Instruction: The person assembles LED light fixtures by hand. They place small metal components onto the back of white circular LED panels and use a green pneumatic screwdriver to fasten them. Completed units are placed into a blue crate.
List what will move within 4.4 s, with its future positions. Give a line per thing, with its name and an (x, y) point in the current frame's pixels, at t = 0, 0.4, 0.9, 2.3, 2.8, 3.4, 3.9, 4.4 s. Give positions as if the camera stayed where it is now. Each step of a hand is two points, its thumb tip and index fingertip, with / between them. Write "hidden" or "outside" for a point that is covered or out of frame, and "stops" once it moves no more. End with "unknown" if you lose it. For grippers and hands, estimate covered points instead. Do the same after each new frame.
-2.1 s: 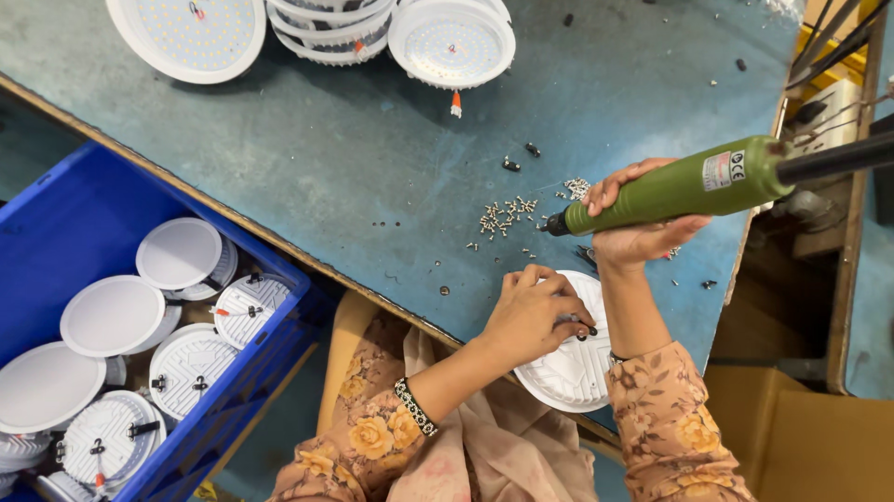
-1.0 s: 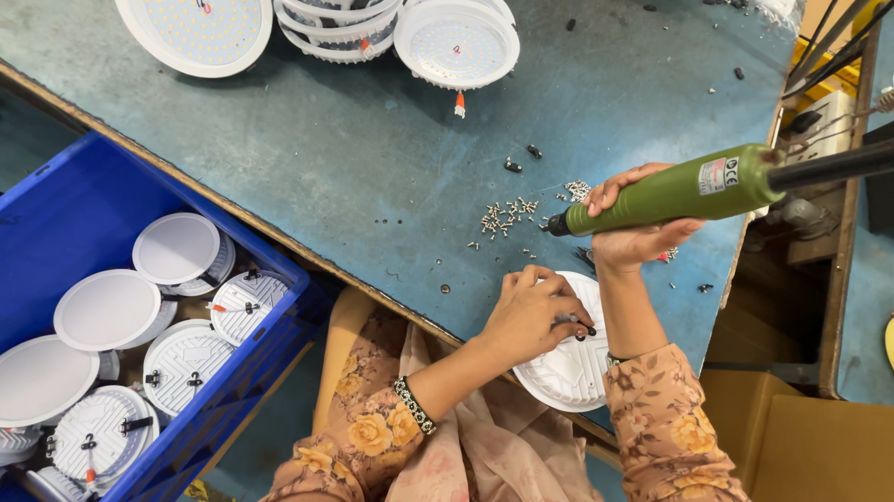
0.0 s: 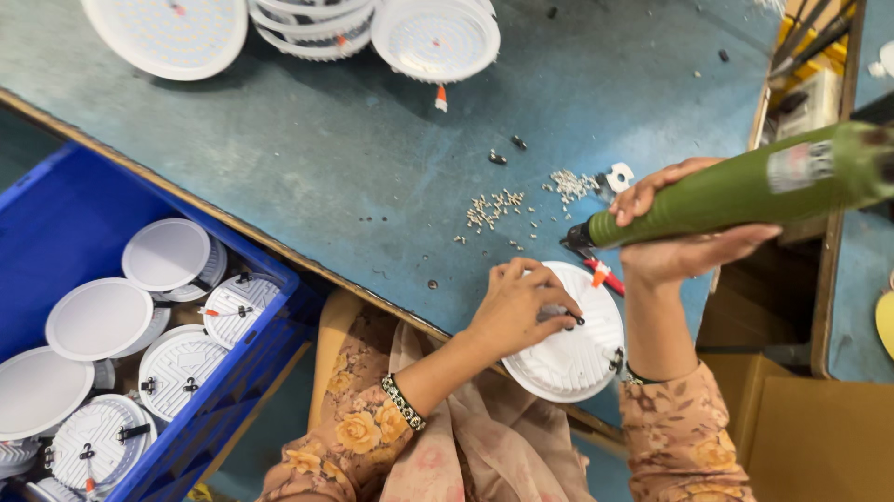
green pneumatic screwdriver: (726, 191) (776, 241) (686, 192) (814, 147) stops
right hand: (772, 245)/(678, 188) (798, 292)/(693, 221) (714, 236)/(630, 184) (593, 322)/(590, 318) (584, 322)/(589, 320) (584, 318)/(589, 312) (590, 323)/(591, 321) (585, 318)/(589, 317)

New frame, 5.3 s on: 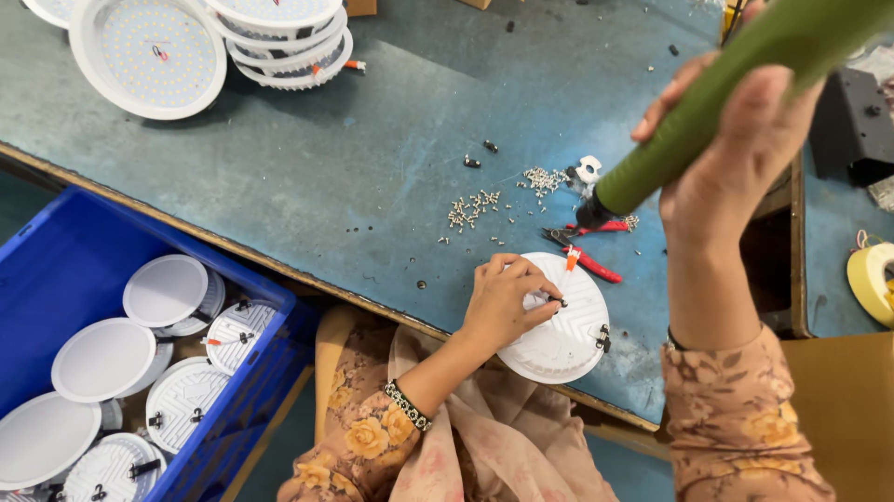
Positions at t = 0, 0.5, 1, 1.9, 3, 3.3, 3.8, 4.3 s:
green pneumatic screwdriver: (712, 100) (733, 250) (730, 261) (711, 261) (709, 250) (708, 252) (729, 272) (722, 279)
left hand: (555, 311)/(556, 300) (554, 312)/(555, 299) (555, 312)/(557, 298) (553, 312)/(554, 303) (551, 310)/(554, 303) (553, 312)/(554, 304) (555, 311)/(555, 305) (443, 232)/(439, 226)
right hand: (770, 94)/(736, 43) (768, 286)/(694, 241) (766, 295)/(692, 256) (756, 300)/(666, 258) (751, 281)/(665, 250) (760, 288)/(663, 253) (813, 326)/(706, 249) (789, 324)/(685, 276)

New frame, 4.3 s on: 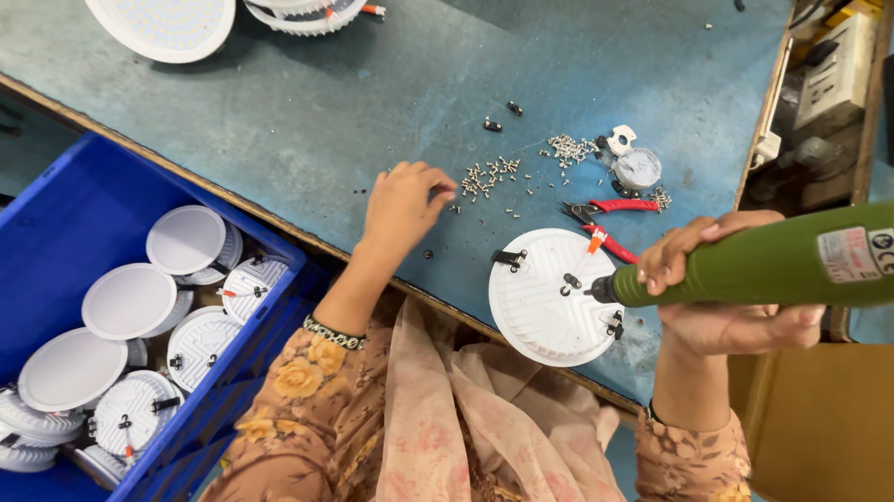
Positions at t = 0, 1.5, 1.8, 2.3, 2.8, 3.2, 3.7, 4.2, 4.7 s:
green pneumatic screwdriver: (754, 262) (765, 284) (765, 285) (757, 263) (750, 254) (739, 263) (733, 257) (725, 262) (722, 263)
left hand: (453, 194)/(449, 188) (548, 280)/(552, 255) (551, 282)/(557, 254) (560, 276)/(573, 240) (560, 278)/(572, 242) (561, 281)/(573, 246) (556, 309)/(575, 264) (559, 305)/(561, 268) (556, 308)/(563, 266)
right hand: (829, 319)/(712, 257) outside/(741, 266) outside/(740, 261) (807, 310)/(705, 247) (812, 305)/(700, 242) (820, 315)/(707, 250) (817, 313)/(704, 243) (819, 312)/(703, 249) (817, 311)/(703, 241)

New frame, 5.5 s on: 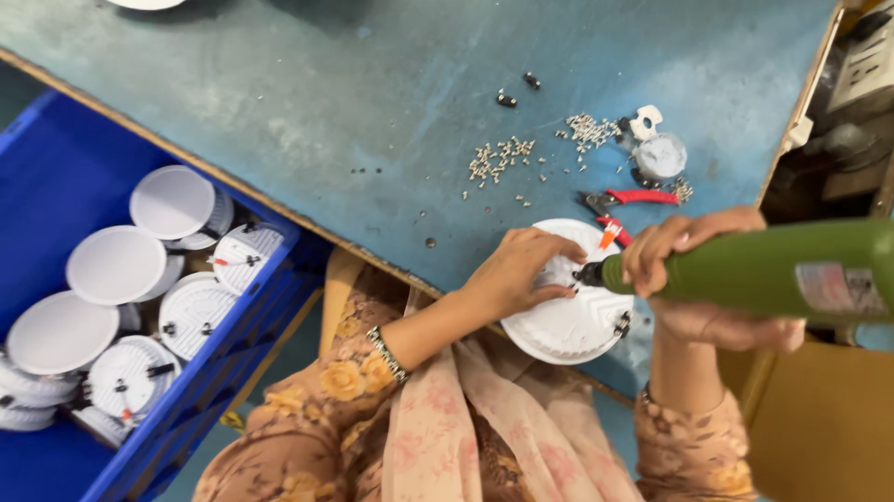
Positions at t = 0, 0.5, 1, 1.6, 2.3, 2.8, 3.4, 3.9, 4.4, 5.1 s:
green pneumatic screwdriver: (754, 271) (815, 271) outside outside outside outside outside stops
white round LED panel: (566, 291) (565, 296) (599, 315) (606, 32) outside stops
white round LED panel: hidden hidden outside outside outside outside (586, 292) (577, 304) (578, 287) (575, 283)
left hand: (570, 297)/(581, 256) (561, 335)/(572, 281) (517, 305)/(560, 281) (569, 34)/(567, 31) outside outside (535, 354)/(552, 348) (548, 292)/(558, 269) (538, 287)/(549, 269) (589, 333)/(615, 280)
right hand: (805, 328)/(692, 250) outside/(847, 231) (867, 253)/(861, 205) (839, 281)/(832, 236) (818, 269)/(813, 234) (793, 226)/(797, 178) (674, 262)/(667, 247) (614, 311)/(606, 292) (627, 321)/(615, 292) (612, 330)/(611, 293)

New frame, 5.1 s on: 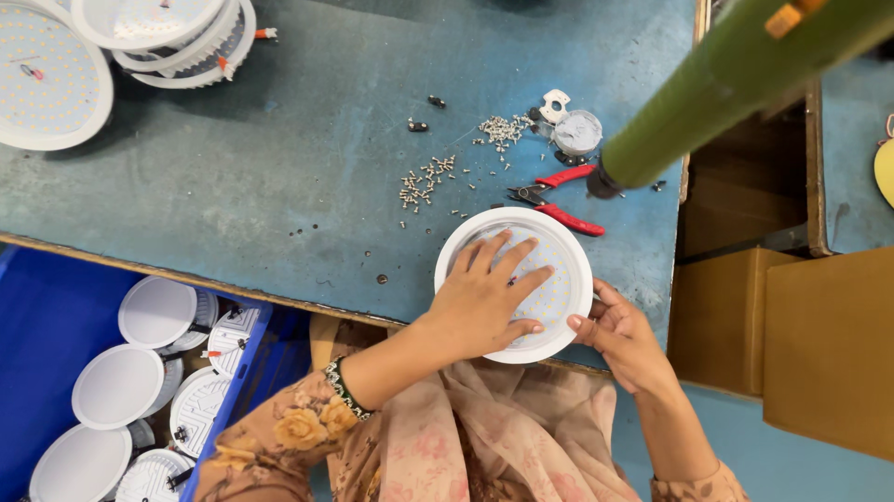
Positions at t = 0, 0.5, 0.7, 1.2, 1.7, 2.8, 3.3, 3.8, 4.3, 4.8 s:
green pneumatic screwdriver: (726, 77) (726, 77) (726, 77) (726, 77) (726, 77) (516, 41) (763, 212) (722, 257) (739, 275) (733, 302)
white round LED panel: (513, 284) (506, 287) (504, 290) (501, 300) (499, 295) (497, 284) stops
left hand: (541, 330)/(550, 271) (492, 342)/(543, 301) (487, 347)/(536, 308) (487, 354)/(532, 313) (486, 349)/(530, 309) (396, 212)/(387, 212) (385, 221)/(383, 216) (399, 246)/(393, 227) (436, 253)/(428, 246) (525, 320)/(517, 310)
right hand: (572, 318)/(566, 281) (566, 320)/(555, 277) (565, 318)/(553, 276) (566, 316)/(551, 274) (564, 315)/(549, 279) outside (839, 171)/(791, 146) (796, 262)/(730, 223) (872, 319)/(739, 253) outside/(744, 273)

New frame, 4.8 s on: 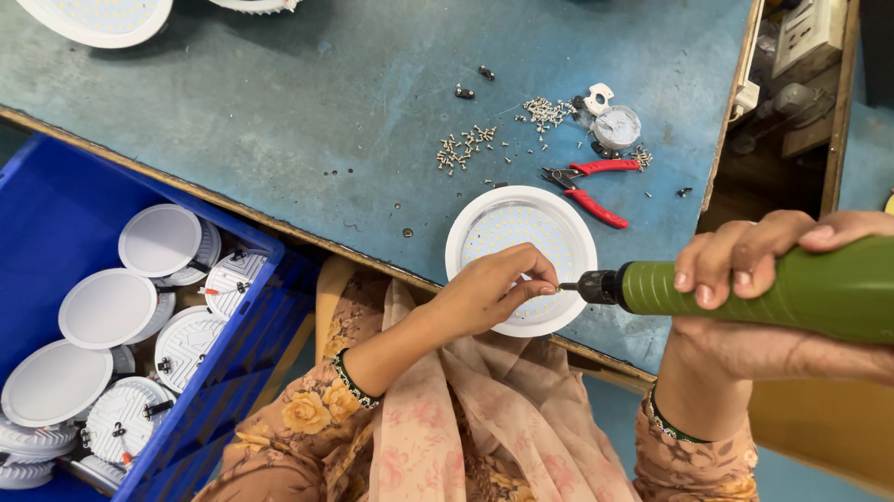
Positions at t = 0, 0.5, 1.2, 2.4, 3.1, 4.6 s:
green pneumatic screwdriver: (768, 289) (766, 292) (743, 297) (707, 269) (745, 273) (733, 256)
left hand: (551, 290)/(544, 280) (553, 289)/(548, 280) (549, 293)/(553, 281) (527, 319)/(534, 278) (443, 179)/(446, 169) (510, 272)/(516, 247)
right hand: outside/(779, 266) outside/(773, 273) (810, 373)/(704, 274) (790, 323)/(679, 251) (835, 340)/(724, 259) (878, 353)/(711, 249)

